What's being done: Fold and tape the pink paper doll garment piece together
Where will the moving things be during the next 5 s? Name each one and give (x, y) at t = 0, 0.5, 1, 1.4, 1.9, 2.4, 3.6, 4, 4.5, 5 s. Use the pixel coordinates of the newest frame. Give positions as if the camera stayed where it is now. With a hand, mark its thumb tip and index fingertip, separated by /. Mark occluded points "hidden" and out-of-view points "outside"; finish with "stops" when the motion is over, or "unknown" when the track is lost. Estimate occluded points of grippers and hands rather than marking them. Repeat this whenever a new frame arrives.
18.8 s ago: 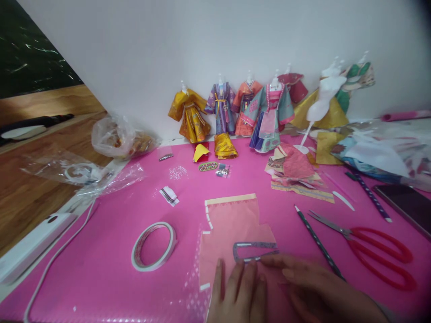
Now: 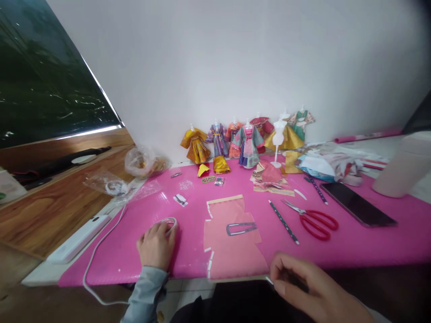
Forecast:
small white tape strip: (269, 280) (267, 303) (268, 306) (261, 301) (264, 301) (268, 264) (239, 222) stops
left hand: (175, 225)/(172, 233) (244, 288)/(249, 302) (252, 306)/(259, 310) (248, 299)/(254, 311) (255, 301)/(259, 314) (233, 262)/(240, 260) (231, 231)/(239, 232) (231, 230)/(238, 232) (232, 235)/(239, 233) (232, 239)/(239, 236)
right hand: (275, 283)/(276, 290) (274, 301)/(272, 307) (277, 307)/(277, 312) (272, 291)/(277, 302) (269, 299)/(277, 309) (270, 259)/(276, 271) (245, 223)/(248, 223) stops

